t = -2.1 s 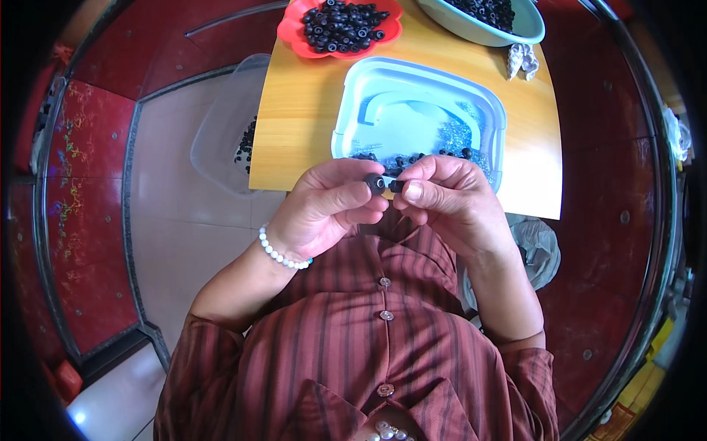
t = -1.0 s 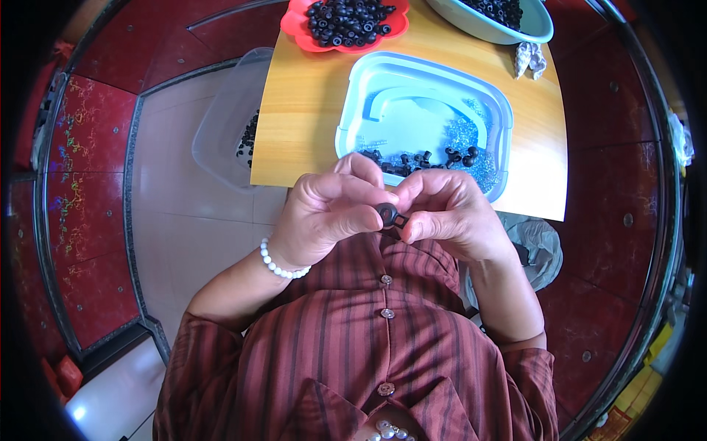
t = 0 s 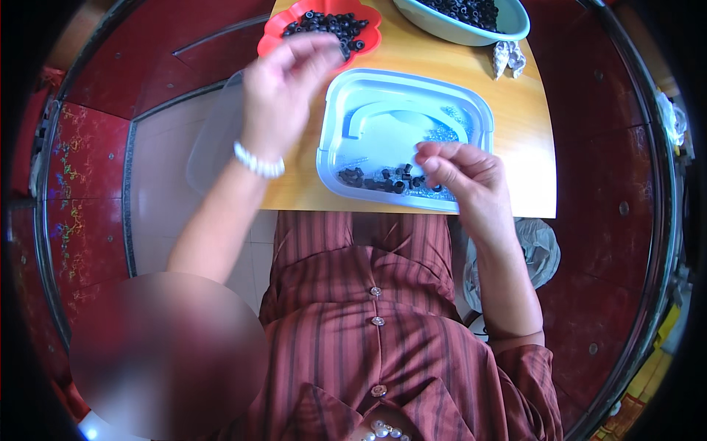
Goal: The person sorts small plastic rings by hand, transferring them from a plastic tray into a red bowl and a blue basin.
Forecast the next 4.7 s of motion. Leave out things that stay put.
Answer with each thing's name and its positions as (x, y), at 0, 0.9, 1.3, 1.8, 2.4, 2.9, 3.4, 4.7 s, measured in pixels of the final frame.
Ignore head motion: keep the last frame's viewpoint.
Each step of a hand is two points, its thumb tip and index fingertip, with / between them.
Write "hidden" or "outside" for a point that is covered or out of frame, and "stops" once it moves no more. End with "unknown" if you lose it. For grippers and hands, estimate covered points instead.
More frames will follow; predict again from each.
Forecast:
round black plastic ring: hidden hidden (377, 146) (373, 179) (372, 214) (357, 244) (326, 185) (320, 171)
tiny metal spring: hidden hidden hidden (395, 177) (382, 218) hidden hidden hidden
left hand: (336, 52)/(336, 40) (395, 189)/(399, 181) (379, 153)/(378, 147) (355, 179)/(374, 160) (361, 220)/(373, 193) (351, 248)/(364, 232) (307, 180)/(327, 169) (306, 172)/(326, 153)
right hand: (431, 157)/(425, 150) (454, 167)/(451, 159) (422, 195)/(422, 191) (415, 175)/(410, 173) (397, 218)/(402, 215) (369, 250)/(374, 244) (401, 174)/(394, 174) (416, 180)/(410, 173)

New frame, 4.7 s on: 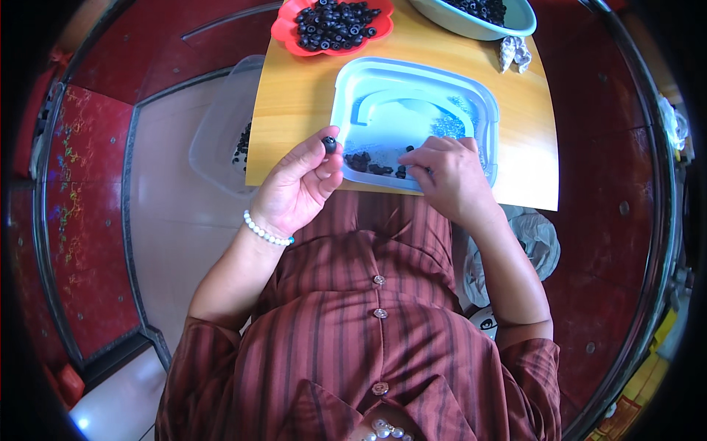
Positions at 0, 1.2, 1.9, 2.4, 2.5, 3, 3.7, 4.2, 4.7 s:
round black plastic ring: (329, 144) (382, 168) (384, 172) (385, 180) (385, 187) (383, 203) (378, 220) (392, 217) (390, 247)
small black plastic insert: hidden (407, 161) (399, 172) (399, 180) (401, 186) (399, 210) (392, 227) (405, 222) (404, 249)
left hand: (315, 145)/(336, 128) (364, 170)/(379, 148) (367, 172)/(380, 153) (375, 179)/(383, 162) (380, 186)/(386, 169) (382, 211)/(389, 185) (365, 243)/(386, 207) (389, 231)/(399, 200) (393, 262)/(399, 228)
right hand: (424, 162)/(418, 155) (424, 161)/(411, 147) (415, 175)/(408, 157) (414, 187)/(407, 170) (415, 189)/(408, 171) (411, 208)/(388, 188) (412, 226)/(383, 205) (420, 216)/(387, 198) (422, 248)/(394, 230)

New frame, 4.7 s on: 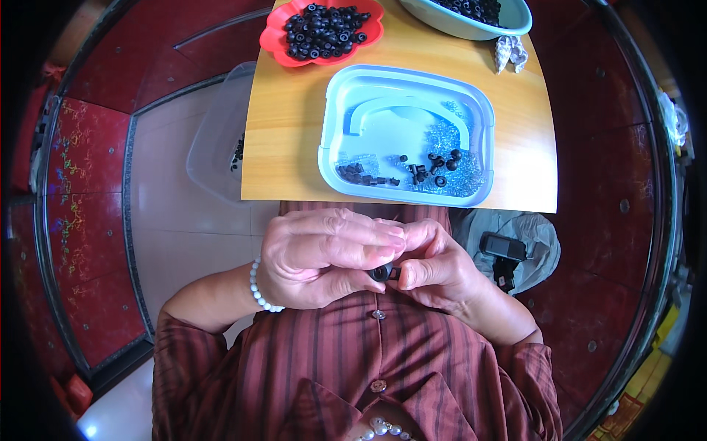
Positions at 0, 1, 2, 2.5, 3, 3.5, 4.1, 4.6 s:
round black plastic ring: (380, 271) (371, 232) (381, 244) (314, 53) hidden hidden hidden hidden
round black plastic ring: hidden hidden hidden hidden hidden hidden (395, 125) (336, 151)
left hand: (384, 285)/(389, 253) (380, 246)/(381, 219) (391, 261)/(397, 222) (321, 64)/(326, 46) (371, 133)/(373, 128) (405, 154)/(411, 143) (396, 129)/(397, 120) (334, 154)/(346, 136)
right hand: (411, 272)/(384, 255) (406, 231)/(370, 229) (406, 238)/(370, 227) (421, 188)/(416, 180) (438, 150)/(437, 148) (458, 156)/(459, 152) (459, 165)/(458, 159) (399, 155)/(404, 156)

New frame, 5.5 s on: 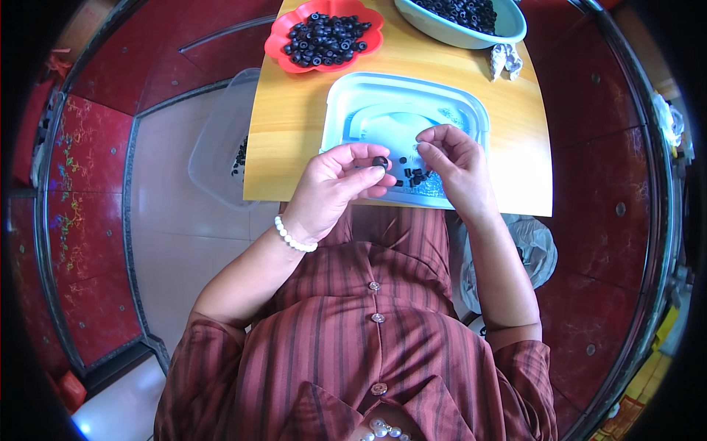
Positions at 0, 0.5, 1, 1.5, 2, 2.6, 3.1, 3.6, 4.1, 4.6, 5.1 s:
round black plastic ring: (380, 163) (381, 140) (333, 145) (353, 162) (367, 186) (325, 155) (358, 170) (372, 187) (376, 191) (377, 195) (374, 210)
small black plastic insert: hidden hidden hidden hidden hidden hidden (399, 170) (386, 191) (396, 189) (392, 196) (390, 215)
tiny metal spring: hidden hidden hidden (376, 158) (377, 191) hidden hidden hidden hidden hidden hidden
left hand: (380, 168)/(388, 151) (379, 144)/(387, 126) (325, 146)/(335, 129) (343, 165)/(354, 147) (353, 188)/(366, 170) (311, 156)/(328, 139) (340, 170)/(360, 154) (354, 188)/(372, 166) (357, 195)/(376, 170) (365, 200)/(378, 176) (366, 221)/(377, 197)
right hand: (427, 143)/(423, 140) (427, 144)/(424, 142) (377, 135)/(381, 130) (382, 160)/(386, 152) (386, 188)/(393, 179) (418, 157)/(416, 154) (404, 155)/(403, 164) (402, 181)/(392, 181) (415, 188)/(409, 174) (406, 196)/(404, 185) (400, 214)/(394, 198)

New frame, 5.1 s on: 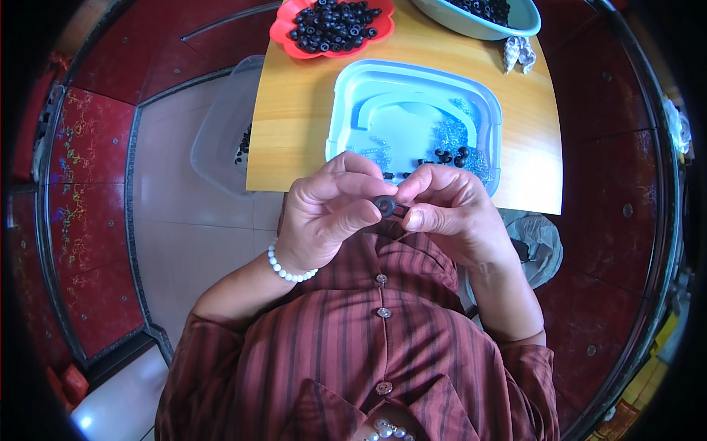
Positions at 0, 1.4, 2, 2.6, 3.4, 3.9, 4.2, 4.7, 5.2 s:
round black plastic ring: (384, 205) (309, 17) hidden hidden hidden hidden hidden hidden hidden
round black plastic ring: hidden hidden hidden hidden (361, 129) (367, 122) (380, 131) (367, 134) (380, 154)
left hand: (377, 216)/(388, 191) (315, 23)/(311, 14) (427, 172)/(433, 159) (459, 157)/(463, 147) (356, 129)/(370, 119) (361, 120)/(375, 108) (374, 126)/(391, 114) (357, 136)/(373, 115) (371, 158)/(378, 140)
right hand: (412, 210)/(405, 193) (440, 173)/(439, 158) (476, 144)/(474, 138) (494, 150)/(492, 141) (396, 140)/(397, 135) (421, 133)/(419, 128) (395, 136)/(395, 132) (413, 135)/(413, 128) (404, 152)/(402, 147)

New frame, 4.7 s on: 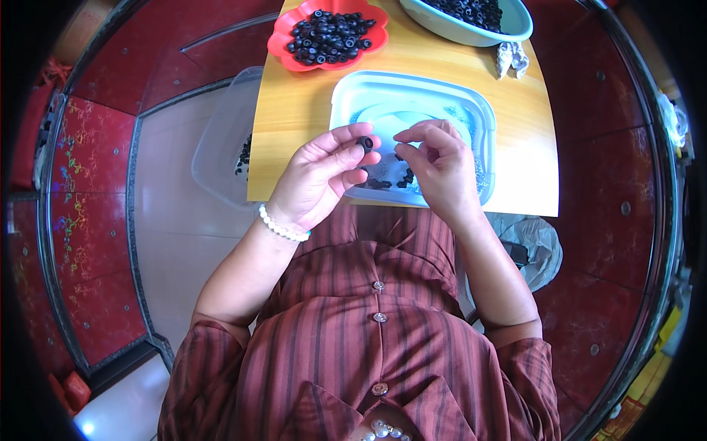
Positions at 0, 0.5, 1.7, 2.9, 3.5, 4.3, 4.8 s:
round black plastic ring: (365, 144) (377, 164) (341, 185) (332, 156) (316, 155) (349, 173) (367, 175)
left hand: (354, 146)/(370, 126) (368, 168)/(375, 150) (325, 185)/(341, 169) (320, 162)/(337, 140) (303, 159)/(315, 137) (334, 180)/(350, 150) (353, 187)/(367, 151)
right hand: (409, 144)/(409, 137) (400, 162)/(398, 157) (450, 170)/(452, 160) (420, 161)/(415, 154) (369, 148)/(372, 144) (394, 165)/(377, 150) (409, 163)/(401, 155)

